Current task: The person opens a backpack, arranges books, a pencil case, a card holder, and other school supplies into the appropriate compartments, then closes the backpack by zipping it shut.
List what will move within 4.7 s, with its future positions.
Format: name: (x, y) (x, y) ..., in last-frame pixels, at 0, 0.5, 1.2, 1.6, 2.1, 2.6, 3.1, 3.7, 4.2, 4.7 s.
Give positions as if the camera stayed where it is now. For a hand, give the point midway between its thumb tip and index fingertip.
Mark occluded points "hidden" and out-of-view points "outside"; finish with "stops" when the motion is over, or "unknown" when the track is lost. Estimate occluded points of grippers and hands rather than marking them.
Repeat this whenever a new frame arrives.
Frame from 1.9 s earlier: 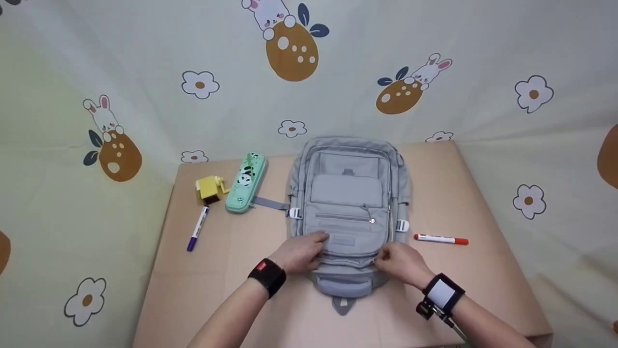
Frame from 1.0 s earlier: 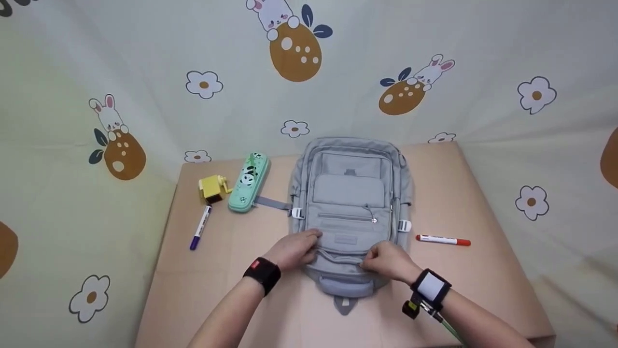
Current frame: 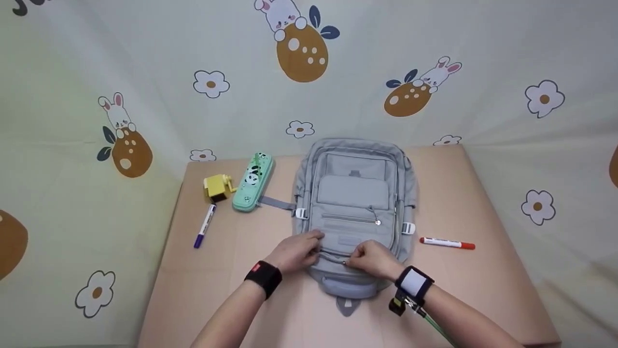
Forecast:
left hand: (312, 256) (337, 263) (334, 264) (331, 265) (311, 256) (306, 255) (306, 255) (297, 241) (294, 231) (294, 231)
right hand: (346, 269) (345, 267) (359, 267) (363, 265) (365, 266) (352, 263) (329, 261) (332, 262) (329, 263) (313, 253)

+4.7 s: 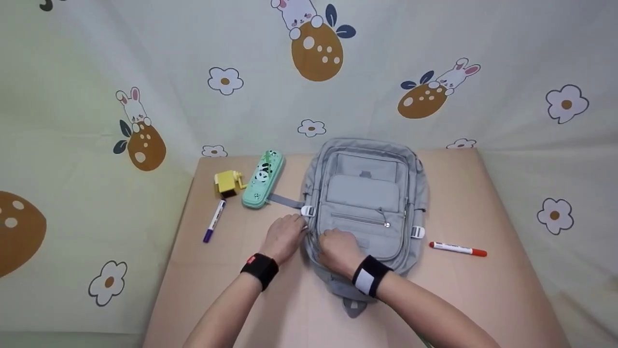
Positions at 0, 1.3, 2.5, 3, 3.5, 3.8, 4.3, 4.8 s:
left hand: (302, 230) (305, 187) (323, 228) (322, 210) (319, 202) (308, 203) (257, 191) (252, 192)
right hand: (320, 253) (323, 253) (326, 249) (382, 240) (390, 221) (392, 217) stops

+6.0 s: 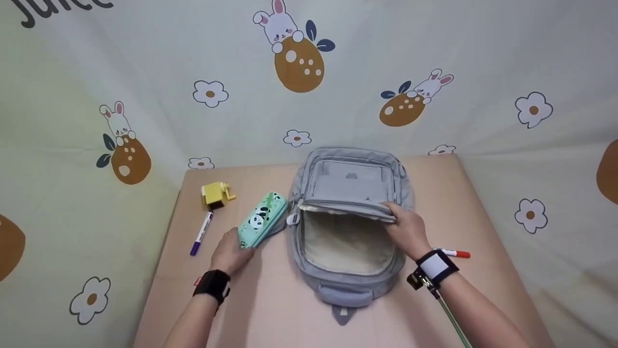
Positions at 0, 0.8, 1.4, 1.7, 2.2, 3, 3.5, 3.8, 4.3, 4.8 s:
green panda pencil case: (261, 220) (342, 231) (367, 220) (372, 221) (370, 226) (368, 234) stops
yellow crank pencil sharpener: (214, 195) (214, 195) (214, 195) (214, 195) (214, 195) (214, 195) (215, 192) (215, 191) (229, 196) (243, 215)
left hand: (241, 242) (316, 247) (357, 236) (365, 232) (359, 236) (236, 208) (221, 207) (222, 204) (235, 212) (247, 233)

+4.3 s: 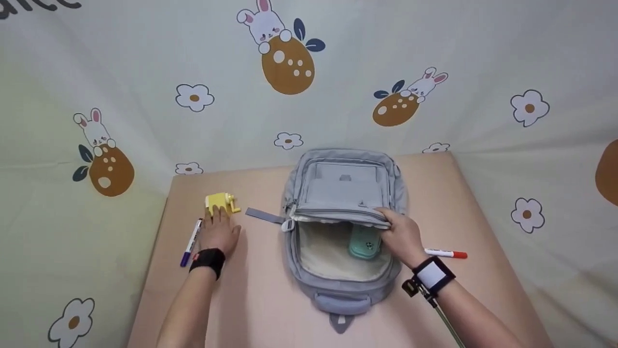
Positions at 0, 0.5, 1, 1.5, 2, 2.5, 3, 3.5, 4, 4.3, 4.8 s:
yellow crank pencil sharpener: (219, 205) (234, 226) (236, 230) (252, 236) (316, 246) (332, 232) (331, 241) (331, 241) hidden hidden hidden
left hand: (225, 219) (239, 241) (228, 232) (241, 238) (302, 242) (322, 227) (308, 231) (300, 232) (313, 247) (312, 260) (312, 269)
right hand: (372, 220) (371, 220) (370, 220) (370, 216) (368, 214) (369, 214) (369, 216) (368, 228) (371, 241) (371, 260) (376, 274)

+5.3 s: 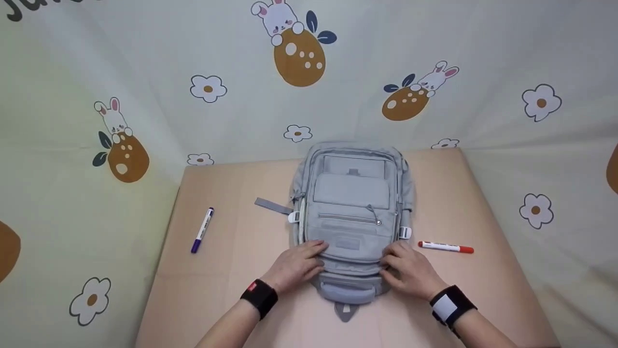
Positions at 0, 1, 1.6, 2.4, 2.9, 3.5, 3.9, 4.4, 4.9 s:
left hand: (317, 270) (293, 204) (296, 199) (290, 203) (292, 217) (294, 216) (291, 217) (292, 229) (291, 238)
right hand: (378, 269) (348, 250) (321, 249) (322, 251) (322, 251) (327, 267) (333, 262) (335, 255) (338, 265)

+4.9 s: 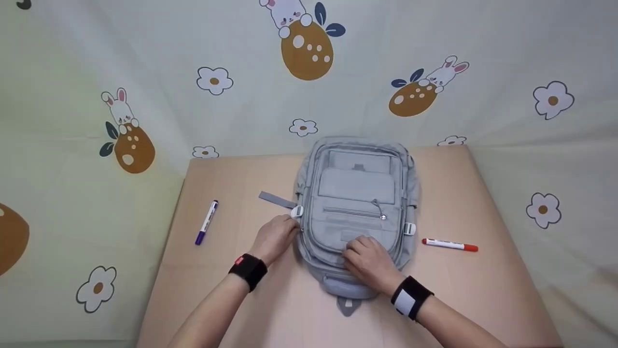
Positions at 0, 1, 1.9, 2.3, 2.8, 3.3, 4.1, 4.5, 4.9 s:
left hand: (295, 231) (296, 230) (305, 253) (304, 252) (303, 254) (311, 262) (322, 267) (321, 268) (330, 272)
right hand: (341, 259) (338, 262) (343, 264) (367, 266) (381, 265) (383, 266) (395, 260) stops

